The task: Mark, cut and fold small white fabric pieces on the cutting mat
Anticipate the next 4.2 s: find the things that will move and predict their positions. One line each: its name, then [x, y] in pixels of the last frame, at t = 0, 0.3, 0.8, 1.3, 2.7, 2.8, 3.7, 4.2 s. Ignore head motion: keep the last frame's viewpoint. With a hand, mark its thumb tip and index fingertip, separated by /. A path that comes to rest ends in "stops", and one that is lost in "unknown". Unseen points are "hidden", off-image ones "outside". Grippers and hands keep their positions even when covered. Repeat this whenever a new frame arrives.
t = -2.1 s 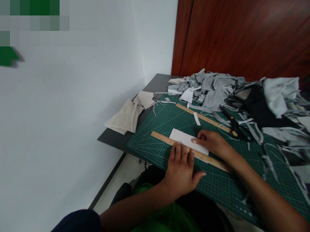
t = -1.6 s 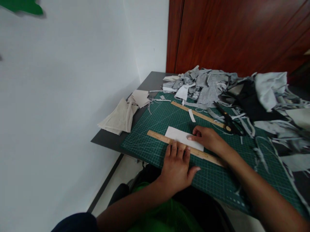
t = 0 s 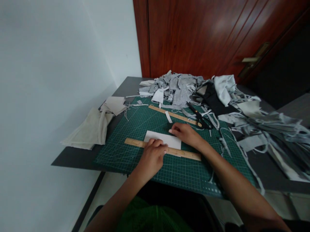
pink tailor's chalk: hidden [186, 130] [186, 130] [171, 137] stops
left hand: [164, 150]/[171, 149] [161, 150]/[171, 148] [161, 149]/[169, 152] [161, 151]/[169, 152] [164, 155]/[166, 154] [164, 155]/[167, 154] [162, 155]/[168, 150] [162, 155]/[168, 151]
right hand: [170, 130]/[172, 133] [187, 125]/[184, 125] [185, 130]/[187, 129] [167, 136]/[171, 137] [170, 138]/[169, 136] stops

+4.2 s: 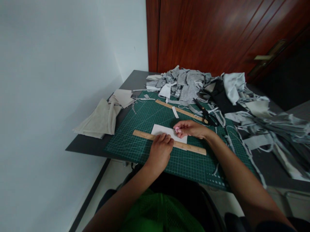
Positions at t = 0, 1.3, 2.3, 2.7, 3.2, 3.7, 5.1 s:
left hand: [168, 147]/[174, 143] [169, 145]/[173, 144] [169, 145]/[173, 147] [166, 141]/[173, 144] stops
right hand: [177, 132]/[175, 130] [176, 133]/[175, 131] [177, 132]/[174, 129] [181, 133]/[181, 131] [190, 152]/[185, 150] [191, 154]/[185, 152] [181, 150]/[176, 152]

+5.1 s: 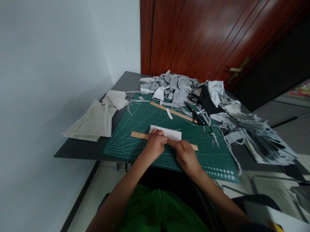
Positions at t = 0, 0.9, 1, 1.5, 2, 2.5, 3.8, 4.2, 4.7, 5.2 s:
pink tailor's chalk: hidden hidden hidden [185, 150] [183, 134] [182, 120] [184, 127] [183, 129] stops
right hand: [178, 148]/[173, 150] [180, 150]/[175, 151] [184, 151]/[178, 152] [188, 152]/[185, 153] [179, 147]/[176, 147] [179, 119]/[180, 117] [183, 129]/[182, 128] [181, 129]/[182, 130] stops

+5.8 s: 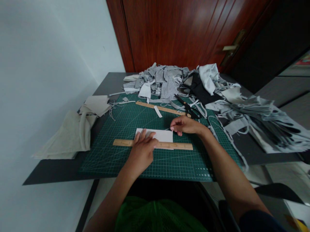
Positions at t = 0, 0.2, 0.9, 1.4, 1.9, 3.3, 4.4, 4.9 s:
wooden ruler: [153, 144] [153, 144] [153, 144] [153, 144] [153, 145] [153, 144] [153, 144] [150, 153]
pink tailor's chalk: [172, 129] [172, 129] [172, 130] [172, 128] [171, 129] [172, 122] hidden hidden
left hand: [150, 146]/[158, 145] [150, 146]/[158, 146] [151, 146]/[158, 146] [150, 146]/[157, 146] [150, 146]/[157, 146] [154, 146]/[158, 146] [156, 147]/[158, 142] [153, 152]/[154, 155]
right hand: [169, 131]/[173, 131] [169, 132]/[173, 132] [170, 132]/[172, 132] [169, 130]/[172, 130] [169, 131]/[172, 131] [169, 118]/[172, 120] [164, 135]/[162, 138] [163, 134]/[161, 136]

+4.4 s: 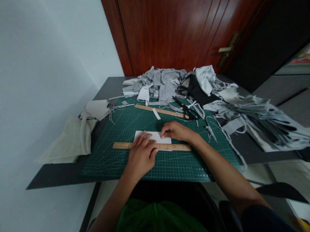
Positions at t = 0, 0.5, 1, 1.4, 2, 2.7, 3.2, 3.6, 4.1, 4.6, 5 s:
wooden ruler: [152, 146] [149, 155] [143, 152] [137, 143] [159, 143] [159, 148] [161, 150] [166, 153] stops
left hand: [155, 149]/[157, 144] [152, 154]/[153, 157] [140, 154]/[149, 155] [143, 134]/[141, 135] [162, 136]/[161, 133] [160, 139]/[165, 137] [160, 142]/[167, 136] [164, 144]/[168, 135] [169, 150]/[170, 135] [170, 153]/[171, 136] [170, 154]/[170, 137]
right hand: [163, 137]/[161, 139] [161, 136]/[160, 138] [164, 136]/[162, 138] [164, 136]/[160, 138] [174, 110]/[173, 115] [166, 128]/[169, 121] [165, 129]/[168, 121] [166, 129]/[166, 119] [166, 129]/[166, 118] [166, 129]/[166, 118] [167, 129]/[164, 121]

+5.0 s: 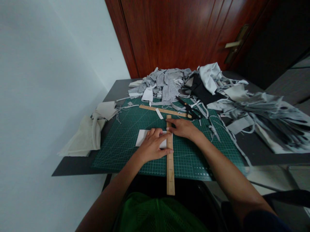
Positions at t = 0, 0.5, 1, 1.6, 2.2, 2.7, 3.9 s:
right hand: [168, 128]/[167, 120] [168, 128]/[166, 120] [168, 128]/[167, 120] [170, 122]/[166, 118] [171, 123]/[165, 119] [171, 122]/[166, 118] [173, 120]/[167, 120]

